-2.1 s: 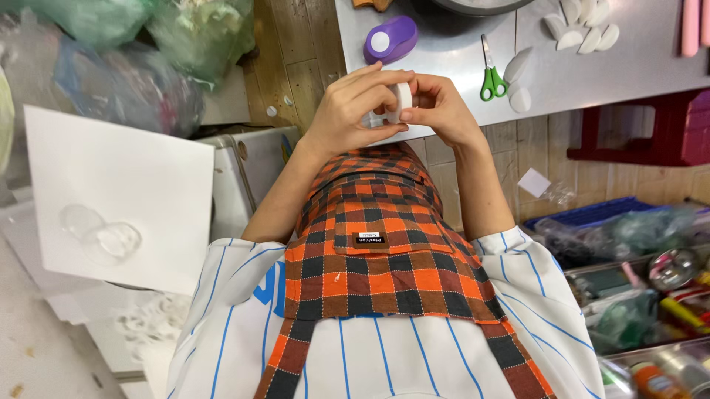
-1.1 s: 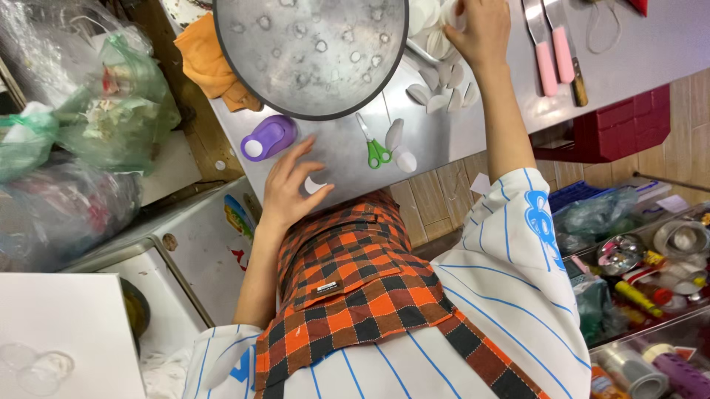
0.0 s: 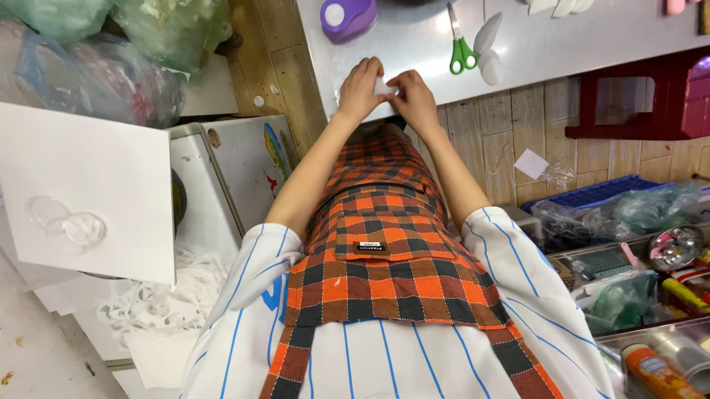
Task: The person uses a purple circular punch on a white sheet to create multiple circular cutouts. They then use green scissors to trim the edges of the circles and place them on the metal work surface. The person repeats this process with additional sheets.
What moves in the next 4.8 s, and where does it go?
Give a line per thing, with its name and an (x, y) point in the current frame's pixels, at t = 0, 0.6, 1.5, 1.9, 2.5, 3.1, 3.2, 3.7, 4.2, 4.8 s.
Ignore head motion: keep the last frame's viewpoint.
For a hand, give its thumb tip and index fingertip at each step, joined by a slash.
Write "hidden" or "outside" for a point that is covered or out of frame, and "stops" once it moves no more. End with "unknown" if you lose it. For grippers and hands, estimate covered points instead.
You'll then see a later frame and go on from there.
green scissors: (460, 48) (460, 48) (456, 54) (434, 74) (440, 121) (250, 338) (246, 340) (242, 310) (225, 300) (237, 283)
white crescent cutout: (384, 86) (394, 91) (375, 92) (351, 111) (279, 224) (228, 315) (225, 316) (218, 292) (213, 278) (211, 271)
left hand: (388, 99)/(378, 74) (386, 86)/(391, 78) (365, 97)/(361, 82) (342, 122)/(335, 109) (273, 236)/(263, 230) (225, 326)/(215, 324) (223, 326)/(213, 324) (214, 303)/(204, 300) (207, 287)/(198, 282) (207, 281)/(199, 276)
right hand: (390, 97)/(393, 84) (401, 94)/(406, 85) (455, 74)/(462, 58) (442, 82)/(453, 51) (452, 127)/(446, 106) (280, 328)/(262, 312) (276, 330)/(259, 314) (273, 301)/(255, 287) (256, 291)/(241, 275) (265, 274)/(252, 259)

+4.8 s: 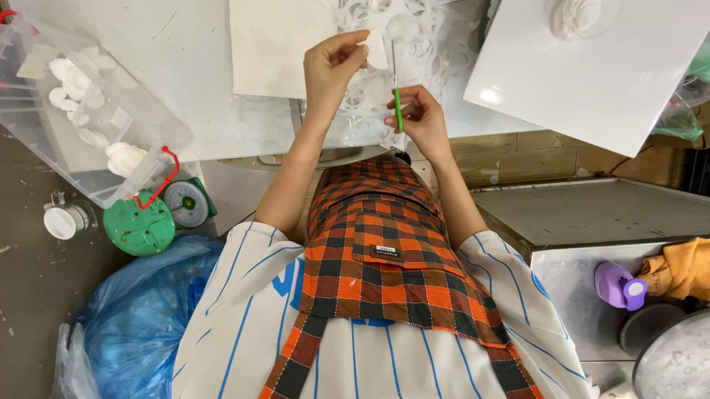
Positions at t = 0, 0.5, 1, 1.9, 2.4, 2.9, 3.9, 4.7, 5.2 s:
green scissors: (397, 100) (402, 157) (419, 167) (562, 227) (646, 200) stops
white crescent cutout: (376, 50) (453, 17) outside hidden hidden hidden hidden hidden hidden
pointed white cutout: (603, 337) (603, 337) (603, 337) (603, 337) (603, 337) outside outside outside outside
rounded white cutout: (601, 301) (601, 301) (601, 301) (601, 301) (601, 301) (628, 249) outside outside outside
left hand: (366, 50)/(367, 34) (440, 11)/(433, 11) outside (518, 174)/(529, 176) (586, 209)/(598, 212) (598, 205)/(611, 215) (619, 235)/(647, 245) (678, 238)/(691, 240) (664, 235)/(679, 236)
right hand: (386, 119)/(395, 94) (395, 179)/(407, 147) (408, 186)/(419, 154) (529, 209)/(531, 213) (574, 202)/(580, 200) (558, 230)/(563, 231) (614, 239)/(608, 224) (666, 250)/(664, 244) (653, 243)/(663, 242)

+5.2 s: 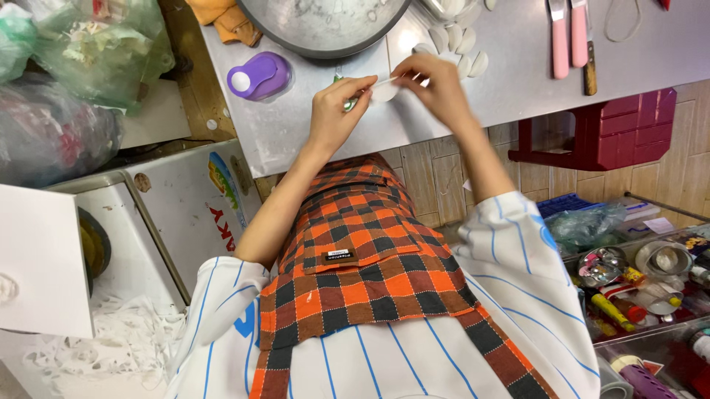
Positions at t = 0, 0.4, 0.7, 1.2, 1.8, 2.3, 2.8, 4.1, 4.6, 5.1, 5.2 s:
green scissors: (344, 93) (344, 93) (344, 93) (344, 93) (415, 73) outside stops
stack of white sheets: hidden hidden hidden hidden hidden hidden hidden (111, 308) (127, 306) (131, 304) (133, 301)
left hand: (369, 93)/(374, 77) (360, 102)/(364, 87) (355, 102)/(358, 88) (357, 115)/(353, 91) (409, 127)/(419, 88) (453, 189)/(470, 179) (270, 305)/(269, 299) (155, 316)/(122, 311) (147, 314)/(146, 316) (146, 305)/(143, 304) (148, 302)/(147, 304)

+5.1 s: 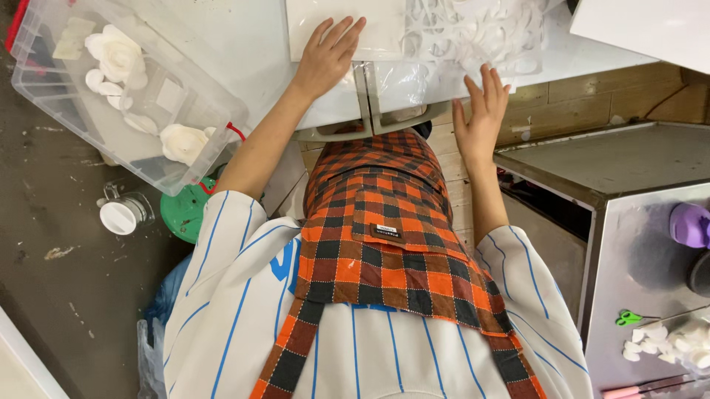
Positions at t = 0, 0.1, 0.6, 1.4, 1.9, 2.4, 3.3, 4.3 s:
stack of white sheets: (346, 24) (349, 25) (359, 17) (366, 14) (390, 80) (488, 31) (680, 6) (613, 47)
left hand: (352, 47)/(352, 41) (354, 46)/(351, 46) (362, 39)/(364, 31) (366, 37)/(367, 32) (395, 148)/(386, 147) (427, 16)/outside outside outside
right hand: (457, 99)/(467, 78) (452, 107)/(460, 87) (443, 123)/(450, 108) (411, 116)/(410, 105) (457, 61)/(418, 69) (544, 60)/(546, 37) (675, 63)/(660, 59) (623, 86)/(634, 88)

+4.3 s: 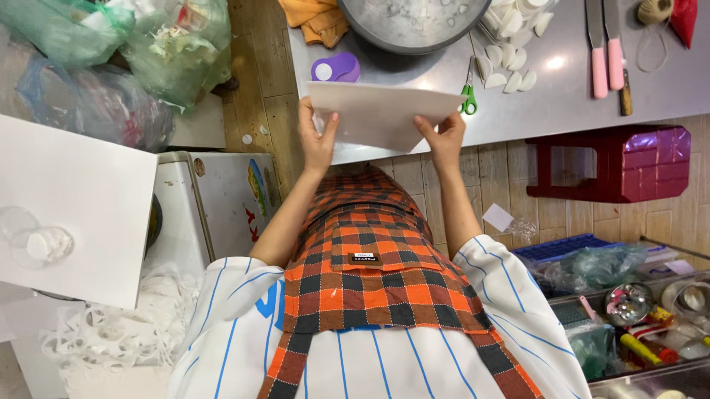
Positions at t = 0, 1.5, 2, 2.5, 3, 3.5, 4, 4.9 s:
purple circle punch: (335, 70) (335, 70) (335, 70) (321, 72) (337, 101) (349, 96) (346, 91) (342, 89)
stack of white sheets: (383, 113) (379, 97) (390, 101) (411, 127) (395, 135) (389, 148) stops
left hand: (334, 111)/(322, 97) (327, 112)/(313, 96) (346, 113)/(337, 96) (339, 90)/(334, 59) (342, 96)/(339, 80) (357, 71)/(349, 81) (355, 69)/(348, 81) (347, 65)/(344, 74)
right hand: (416, 116)/(427, 108) (402, 108)/(400, 105) (418, 114)/(418, 112) (433, 129)/(437, 127) (417, 130)/(419, 130) (408, 143)/(409, 142) stops

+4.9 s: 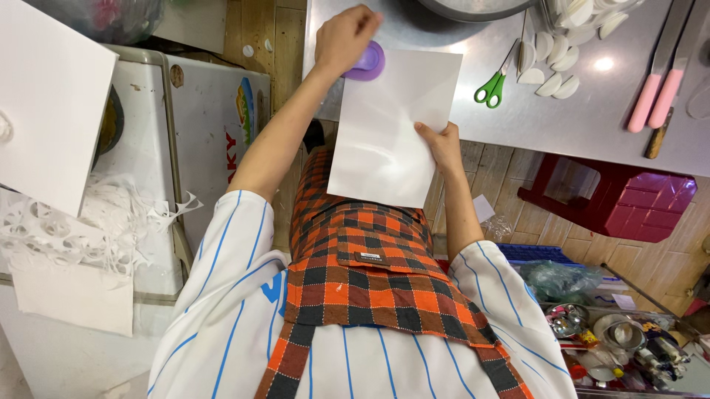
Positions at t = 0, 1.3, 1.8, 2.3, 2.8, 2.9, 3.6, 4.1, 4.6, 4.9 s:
purple circle punch: (363, 61) (354, 73) (336, 78) (339, 76) (339, 70) (340, 69) (345, 71) (352, 83) (350, 95) (351, 95)
stack of white sheets: (393, 125) (398, 125) (401, 110) (383, 99) (382, 99) (383, 98) (384, 102) (396, 96) stops
left hand: (375, 16)/(369, 24) (366, 29)/(355, 16) (334, 10)/(326, 15) (336, 13)/(320, 16) (330, 17)/(322, 23) (329, 17)/(324, 26) (321, 24)/(325, 34) (351, 30)/(343, 43) (352, 32)/(338, 45) (358, 34)/(340, 45)
right hand: (417, 124)/(418, 125) (423, 124)/(424, 122) (423, 118)/(424, 117) (403, 110)/(405, 111) (401, 110)/(403, 112) (401, 110)/(403, 111) (408, 110)/(408, 112) (418, 104)/(419, 101) stops

